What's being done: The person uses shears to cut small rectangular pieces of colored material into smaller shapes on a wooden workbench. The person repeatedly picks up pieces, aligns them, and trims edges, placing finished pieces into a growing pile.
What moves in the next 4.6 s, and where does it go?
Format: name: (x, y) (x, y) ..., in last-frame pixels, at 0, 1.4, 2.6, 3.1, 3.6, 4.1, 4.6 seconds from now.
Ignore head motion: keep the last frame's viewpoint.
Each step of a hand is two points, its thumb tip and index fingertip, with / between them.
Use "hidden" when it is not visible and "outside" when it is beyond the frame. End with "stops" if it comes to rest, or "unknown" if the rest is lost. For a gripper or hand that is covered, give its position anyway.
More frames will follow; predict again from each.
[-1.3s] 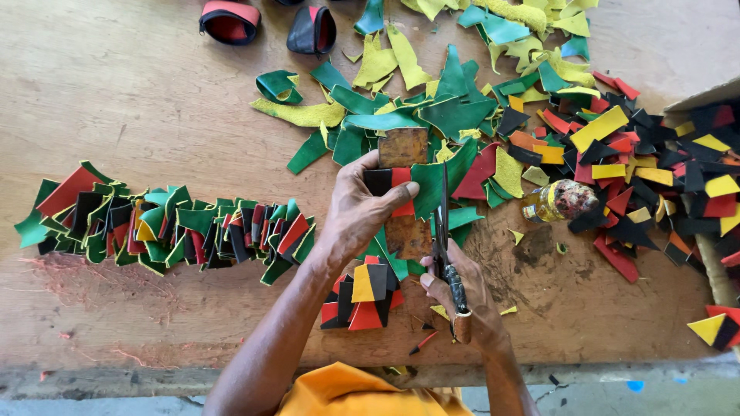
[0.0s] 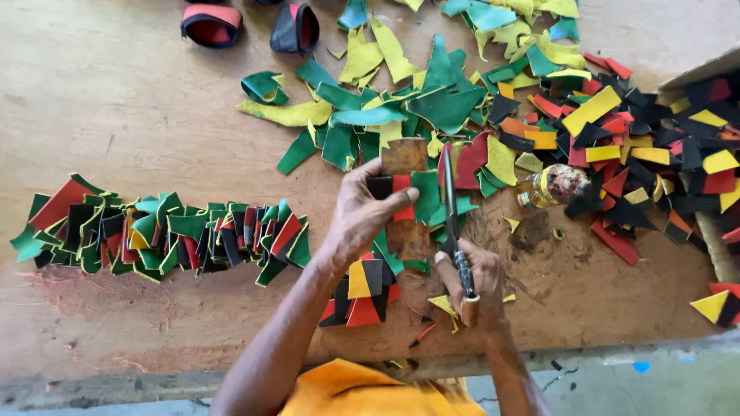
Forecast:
black-handled shears: (453, 237) (487, 211) stops
brown rectangular template plate: (407, 199) (427, 187) (427, 187) (427, 187) (427, 187) (427, 187) (422, 181)
black, red and green patch: (404, 194) (325, 247) (294, 250) stops
yellow and black patch: (365, 278) (365, 278) (365, 278) (387, 278) (411, 246) (419, 233) (436, 179)
left hand: (418, 192)/(417, 169) (319, 225)/(324, 224) (355, 325)/(360, 257) (375, 276)/(372, 241) (405, 249)/(408, 225) (413, 236)/(414, 215) (403, 192)/(398, 166)
right hand: (441, 251)/(452, 253) (368, 237)/(357, 232) (412, 289)/(416, 257) (401, 281)/(403, 265) (452, 236)/(449, 227) (445, 235)/(433, 226) (451, 190)/(451, 182)

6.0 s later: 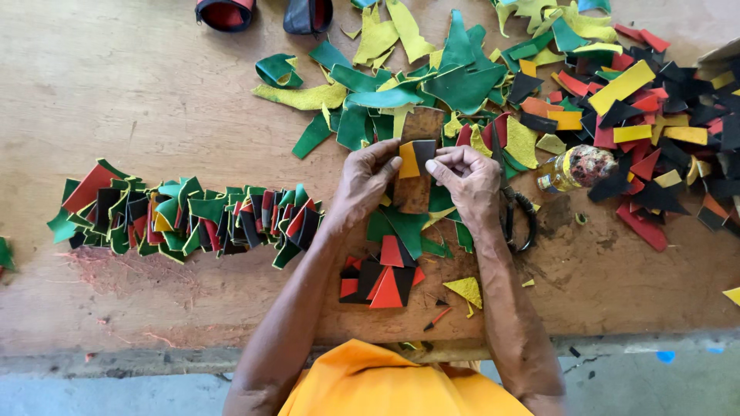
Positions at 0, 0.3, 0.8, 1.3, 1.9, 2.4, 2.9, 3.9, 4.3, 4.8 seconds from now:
right hand: (431, 164)/(437, 161) (429, 168)/(435, 164) (431, 166)/(445, 160) (440, 154)/(450, 146) (443, 155)/(449, 139) (441, 156)/(447, 138) (441, 157)/(449, 138) (431, 162)/(447, 140) (514, 164)/(528, 149) (512, 193)/(532, 169)

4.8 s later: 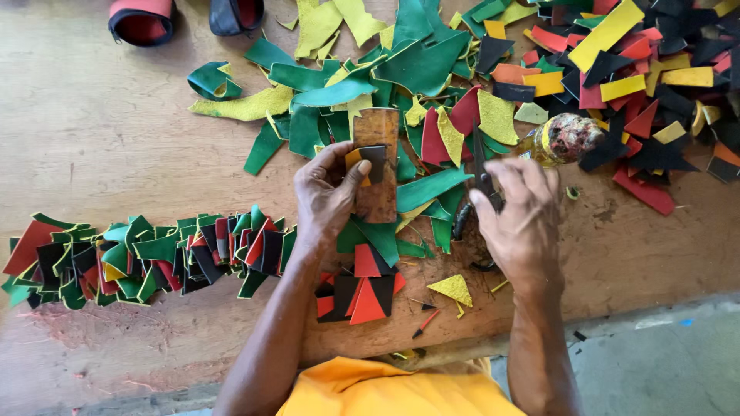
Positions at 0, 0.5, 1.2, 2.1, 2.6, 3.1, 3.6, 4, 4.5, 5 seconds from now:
brown rectangular template plate: (377, 166) (372, 167) (369, 165) (358, 158) (332, 147) (324, 145) (331, 145) (325, 144) (338, 146) (368, 164)
yellow and black patch: (368, 164) (362, 165) (358, 163) (345, 159) (321, 149) (313, 148) (322, 149) (315, 148) (328, 150) (359, 165)
green scrap with yellow backing: (358, 107) (358, 107) (358, 107) (358, 107) (358, 107) (358, 107) (358, 107) (378, 155) (427, 169) (424, 179)
left hand: (367, 165)/(357, 145) (361, 163)/(352, 147) (358, 162)/(350, 147) (347, 155)/(337, 141) (319, 145)/(309, 134) (311, 144)/(302, 132) (320, 144)/(311, 133) (313, 144)/(304, 132) (325, 147)/(315, 133) (359, 160)/(353, 146)
right hand: (478, 195)/(493, 168) (442, 143)/(440, 140) (410, 163)/(416, 138) (419, 152)/(419, 140) (439, 141)/(441, 128) (413, 193)/(414, 176) (421, 150)/(422, 148) (400, 175)/(404, 162) (428, 158)/(433, 133) (421, 166)/(413, 153)

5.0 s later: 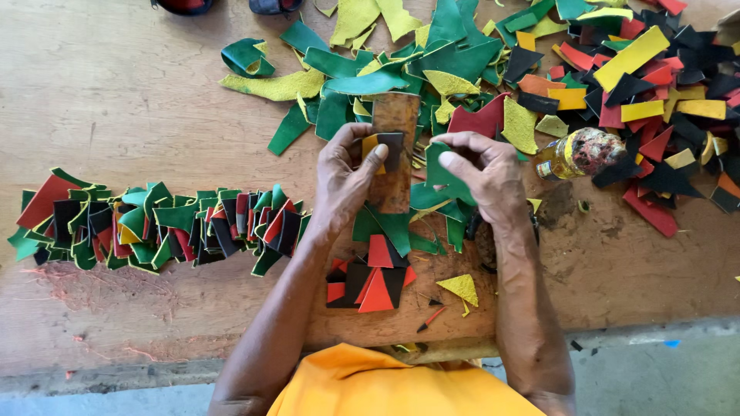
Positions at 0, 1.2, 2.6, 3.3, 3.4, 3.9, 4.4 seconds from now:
black-handled shears: (484, 233) (484, 233) (484, 233) (525, 231) (518, 237) (430, 255) (427, 247)
brown rectangular template plate: (393, 153) (406, 166) (377, 162) (365, 158) (367, 156) (358, 153) (352, 148)
yellow and black patch: (384, 153) (397, 165) (366, 163) (350, 158) (350, 156) (343, 154) (339, 153)
green scrap with yellow backing: (447, 173) (437, 186) (409, 176) (390, 170) (391, 168) (385, 169) (384, 163)
left hand: (385, 148)/(380, 133) (400, 162)/(395, 146) (392, 160)/(382, 136) (376, 153)/(366, 133) (377, 152)/(367, 133) (372, 150)/(360, 128) (368, 146)/(354, 121)
right hand: (446, 160)/(439, 146) (433, 157)/(434, 151) (489, 188)/(494, 185) (507, 263)/(522, 251) (488, 281)/(499, 268) (427, 302)/(418, 281) (422, 295)/(415, 277)

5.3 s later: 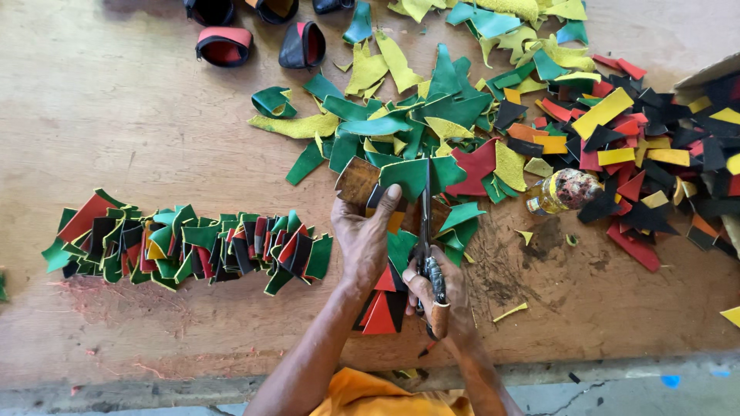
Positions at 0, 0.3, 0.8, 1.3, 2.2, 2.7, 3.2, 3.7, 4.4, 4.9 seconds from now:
black-handled shears: (425, 245) (423, 246) (423, 246) (425, 245) (428, 243) (430, 243) (434, 243) (493, 214) stops
brown rectangular template plate: (365, 187) (363, 186) (363, 185) (364, 185) (372, 191) (373, 194) (379, 194) (403, 209) (406, 218) (398, 219)
yellow and black patch: (390, 209) (387, 209) (387, 209) (389, 208) (402, 212) (404, 214) (405, 216) (388, 209) (394, 220) (391, 217)
green scrap with yellow backing: (414, 177) (411, 177) (411, 176) (413, 176) (418, 175) (420, 175) (419, 182) (429, 206) (427, 218) (421, 217)
left hand: (396, 189)/(382, 180) (395, 188)/(380, 179) (394, 188)/(377, 177) (395, 189)/(379, 177) (402, 191)/(385, 182) (404, 192)/(384, 185) (407, 193)/(388, 185) (412, 206)/(404, 179) (407, 217)/(414, 198) (410, 214)/(406, 187)
right hand: (408, 274)/(410, 270) (407, 274)/(409, 271) (407, 274)/(409, 271) (407, 272)/(411, 269) (404, 266)/(411, 264) (405, 260)/(413, 262) (405, 257)/(410, 261) (489, 236)/(509, 233) (422, 205)/(423, 197) (423, 199)/(420, 191)

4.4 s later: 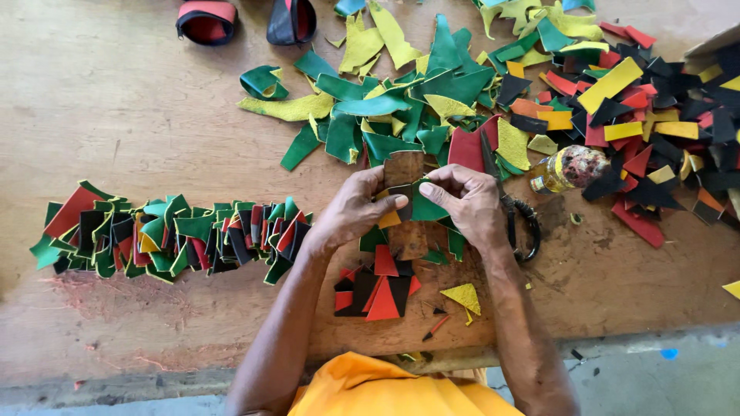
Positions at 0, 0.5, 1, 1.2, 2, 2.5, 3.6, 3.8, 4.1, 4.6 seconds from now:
brown rectangular template plate: (407, 202) (399, 204) (400, 202) (402, 199) (394, 193) (387, 189) (389, 185) (391, 188) (392, 181) (401, 221)
yellow and black patch: (394, 205) (391, 202) (389, 203) (390, 200) (382, 194) (375, 190) (377, 187) (379, 190) (381, 180) hidden
green scrap with yellow backing: (429, 202) (424, 202) (420, 199) (423, 197) (415, 198) (414, 194) (413, 180) (412, 185) (418, 187) (412, 172)
left hand: (408, 201)/(415, 181) (412, 199)/(407, 169) (406, 203)/(407, 174) (401, 202)/(402, 169) (397, 191)/(393, 175) (394, 184)/(390, 164) (394, 182)/(388, 159) (396, 186)/(391, 168) (402, 178)/(391, 150) (416, 187)/(399, 175)
right hand: (424, 188)/(425, 180) (425, 182)/(421, 173) (422, 198)/(425, 181) (423, 194)/(424, 176) (415, 192)/(417, 175) (454, 169)/(429, 163) (418, 187)/(427, 193) (416, 188)/(421, 171) (420, 182)/(424, 165) (488, 231)/(519, 204)

